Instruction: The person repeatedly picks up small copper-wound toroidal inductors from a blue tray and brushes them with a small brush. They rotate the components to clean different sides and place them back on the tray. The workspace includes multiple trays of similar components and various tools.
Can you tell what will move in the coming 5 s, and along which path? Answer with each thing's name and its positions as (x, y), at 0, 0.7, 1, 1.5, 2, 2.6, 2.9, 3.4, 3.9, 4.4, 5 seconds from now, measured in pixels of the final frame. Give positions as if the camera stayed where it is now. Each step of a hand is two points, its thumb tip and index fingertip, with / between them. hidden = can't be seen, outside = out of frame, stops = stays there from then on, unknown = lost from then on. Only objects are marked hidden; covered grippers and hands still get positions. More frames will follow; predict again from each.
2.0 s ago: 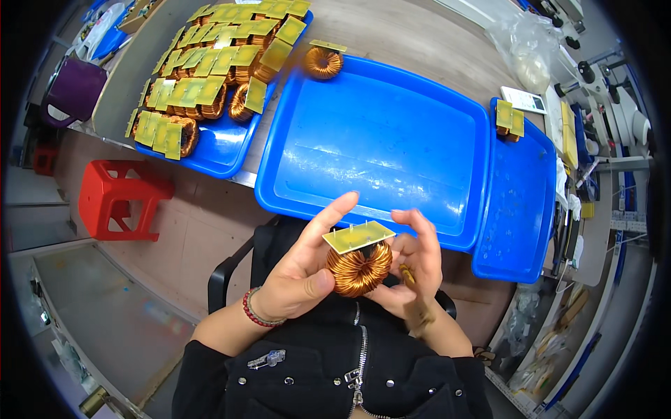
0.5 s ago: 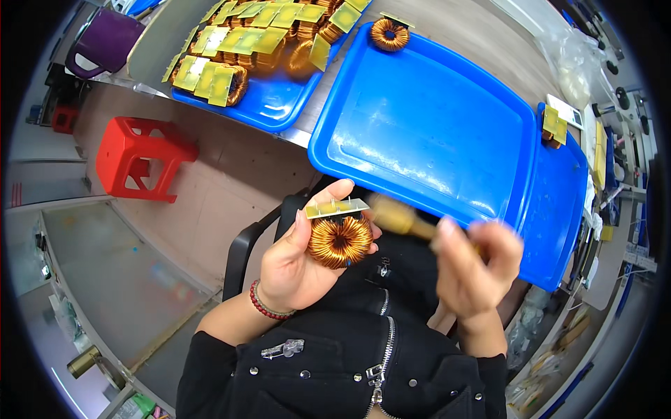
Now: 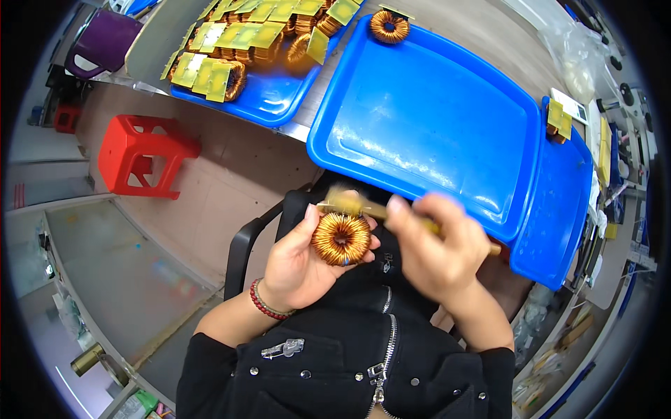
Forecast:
copper toroidal inductor with yellow base: (342, 236) (352, 247) (357, 246) (342, 242) (328, 244) (309, 229) (330, 239) (340, 238) (348, 236) (346, 236) (338, 230)
small yellow-handled brush: (404, 218) (448, 212) (434, 211) (413, 224) (448, 209) (421, 264) (397, 318) (403, 309) (410, 308) (414, 312) (438, 262)
left hand: (307, 203)/(354, 193) (311, 210)/(366, 184) (316, 213)/(367, 186) (307, 210)/(353, 183) (282, 223)/(330, 187) (264, 226)/(293, 164) (287, 233)/(321, 171) (300, 221)/(336, 170) (310, 208)/(347, 171) (310, 205)/(346, 169) (294, 190)/(343, 166)
right hand: (403, 223)/(400, 201) (383, 267)/(416, 226) (368, 251)/(402, 223) (367, 222)/(383, 221) (441, 213)/(451, 200) (414, 268)/(429, 244) (348, 341)/(393, 317) (347, 334)/(403, 312) (356, 334)/(408, 310) (361, 338)/(412, 315) (428, 267)/(439, 219)

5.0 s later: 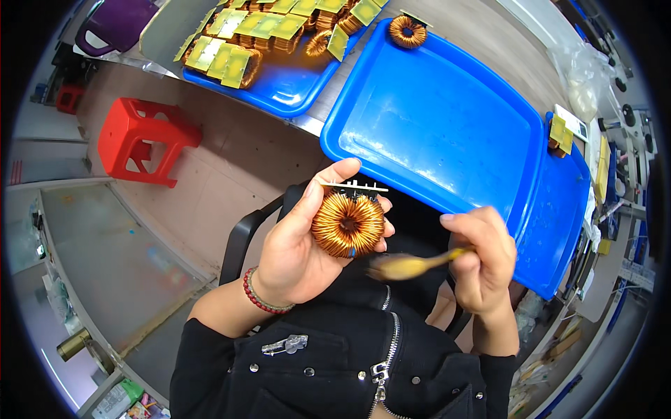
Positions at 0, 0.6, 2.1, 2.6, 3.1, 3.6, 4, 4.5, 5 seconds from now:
copper toroidal inductor with yellow base: (348, 222) (361, 235) (346, 258) (330, 237) (351, 263) (401, 225) (413, 198) (420, 191) (415, 201)
small yellow-handled brush: (446, 258) (491, 247) (443, 264) (453, 260) (439, 246) (508, 248) (502, 223) (481, 245) (503, 233)
left hand: (308, 179)/(357, 160) (321, 188)/(375, 180) (301, 215)/(379, 231) (286, 199)/(328, 198) (306, 225)/(351, 223) (382, 204)/(400, 152) (386, 168)/(409, 144) (401, 158)/(431, 151) (380, 161)/(424, 146)
right hand: (437, 262)/(447, 216) (455, 277)/(473, 220) (375, 293)/(384, 210) (442, 259)/(456, 242) (437, 243)/(445, 237) (496, 250)/(508, 231) (495, 227)/(504, 210) (472, 244)/(484, 227) (491, 233)/(503, 211)

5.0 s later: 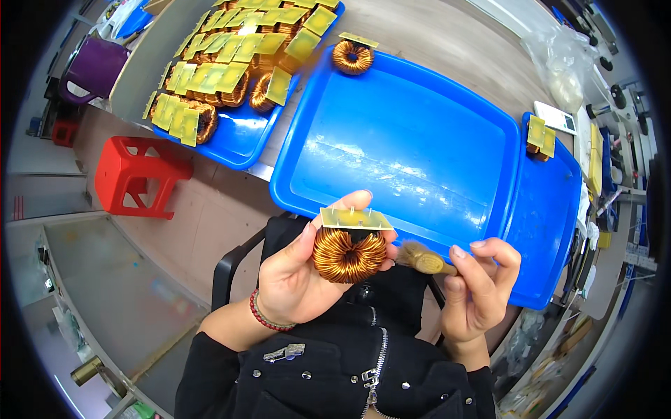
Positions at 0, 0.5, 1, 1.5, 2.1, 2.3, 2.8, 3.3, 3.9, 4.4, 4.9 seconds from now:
copper toroidal inductor with yellow base: (350, 249) (310, 202) (327, 161) (320, 204) (326, 226) (333, 226) (353, 221) (371, 231) (368, 241) (363, 71) (354, 45)
small yellow-handled brush: (456, 270) (438, 257) (449, 222) (357, 307) (375, 291) (430, 261) (440, 231) (417, 201) (461, 206) (515, 254) (560, 233)
blue plastic tray: (404, 149) (404, 146) (407, 123) stops
left hand: (308, 217)/(363, 188) (274, 179)/(324, 157) (289, 139)/(337, 117) (273, 187)/(321, 148) (275, 204)/(331, 165) (291, 206)/(346, 170) (314, 189)/(379, 195) (372, 244)/(317, 178) (361, 257)/(355, 222) (353, 87)/(365, 58) (336, 47)/(363, 10)
right hand: (445, 269)/(454, 248) (421, 256)/(433, 242) (433, 219)/(448, 206) (350, 318)/(346, 301) (368, 297)/(373, 282) (419, 262)/(431, 241) (372, 285)/(432, 184) (382, 262)/(366, 188) (446, 206)/(455, 186) (506, 253)/(515, 245) (546, 228)/(572, 201)

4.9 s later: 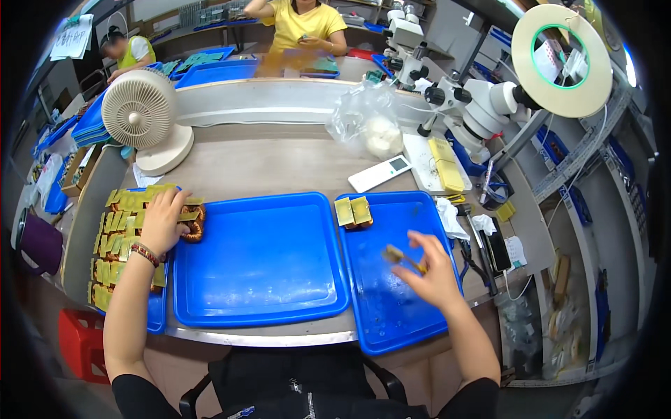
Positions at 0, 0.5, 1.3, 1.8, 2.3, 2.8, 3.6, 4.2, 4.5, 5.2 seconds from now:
pair of copper inductors with yellow bases: (353, 213) (350, 205) (230, 253) (188, 238) (191, 240) (187, 244) stops
copper toroidal inductor with yellow base: (153, 278) (153, 278) (153, 278) (153, 278) (153, 278) (154, 276) (151, 280) (219, 377) (260, 386) (272, 371)
small yellow-handled brush: (415, 266) (363, 215) (239, 250) (195, 250) (205, 256) (201, 258) (206, 241) (265, 379) (299, 392) (308, 406)
left hand: (184, 228)/(187, 195) (194, 243)/(195, 200) (238, 329)/(231, 311) (227, 325)/(233, 315) (231, 328)/(230, 316) (167, 295)/(155, 275) (162, 291)/(144, 268) (236, 397)/(194, 349) (230, 383)/(244, 339) (280, 391)/(267, 341)
right hand: (397, 273)/(411, 234) (341, 218)/(369, 195) (235, 268)/(232, 229) (199, 257)/(186, 221) (205, 265)/(186, 227) (202, 264)/(183, 231) (193, 261)/(199, 213) (263, 383)/(275, 384) (275, 408)/(272, 355) (282, 387)/(279, 369)

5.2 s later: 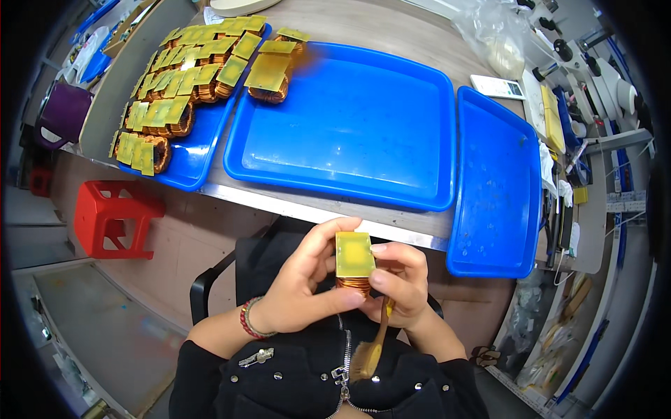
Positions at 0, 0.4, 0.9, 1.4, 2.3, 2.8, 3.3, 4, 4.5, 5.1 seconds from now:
copper toroidal inductor with yellow base: (354, 267) (347, 277) (318, 253) (308, 250) (322, 268) (328, 274) (332, 280) (309, 241) (366, 237) (364, 213)
small yellow-handled brush: (383, 327) (402, 294) (331, 301) (358, 283) (360, 281) (400, 255) (433, 231) (501, 234) (555, 201) hidden
left hand: (360, 299)/(357, 221) (309, 261)/(341, 215) (295, 251)/(321, 207) (264, 232)/(311, 208) (300, 243)/(336, 233) (302, 241)/(336, 241) (311, 243)/(348, 247) (302, 199)/(337, 206) (377, 191)/(402, 203) (367, 179)/(391, 191)
right hand: (348, 291)/(370, 266) (340, 308)/(362, 232) (319, 292)/(335, 233) (361, 278)/(358, 276) (339, 278)/(333, 254) (408, 265)/(414, 235) (417, 237)/(417, 224) (495, 233)/(498, 219) (559, 191)/(558, 191) (538, 157)/(536, 152)

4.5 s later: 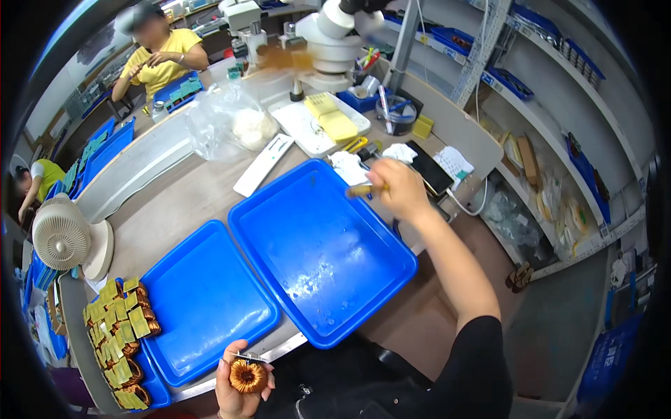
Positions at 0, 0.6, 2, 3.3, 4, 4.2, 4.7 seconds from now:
copper toroidal inductor with yellow base: (248, 374) (239, 359) (304, 362) (308, 367) (288, 356) (285, 358) (270, 367)
small yellow-handled brush: (380, 189) hidden (395, 362) (414, 370) (428, 346) (413, 247) (314, 364)
yellow utility knife: (355, 146) hidden (361, 350) (366, 365) (391, 311) (391, 234) (314, 295)
left hand: (216, 356)/(242, 345) (218, 345)/(239, 337) (284, 340)/(309, 332) (292, 357)/(305, 338) (244, 338)/(283, 320) (240, 341)/(274, 313) (225, 359)/(254, 330)
right hand: (374, 177)/(374, 178) (359, 152)/(355, 150) (382, 342)/(344, 340) (377, 359)/(349, 353) (415, 310)/(397, 291) (402, 243)/(390, 222) (319, 366)/(305, 351)

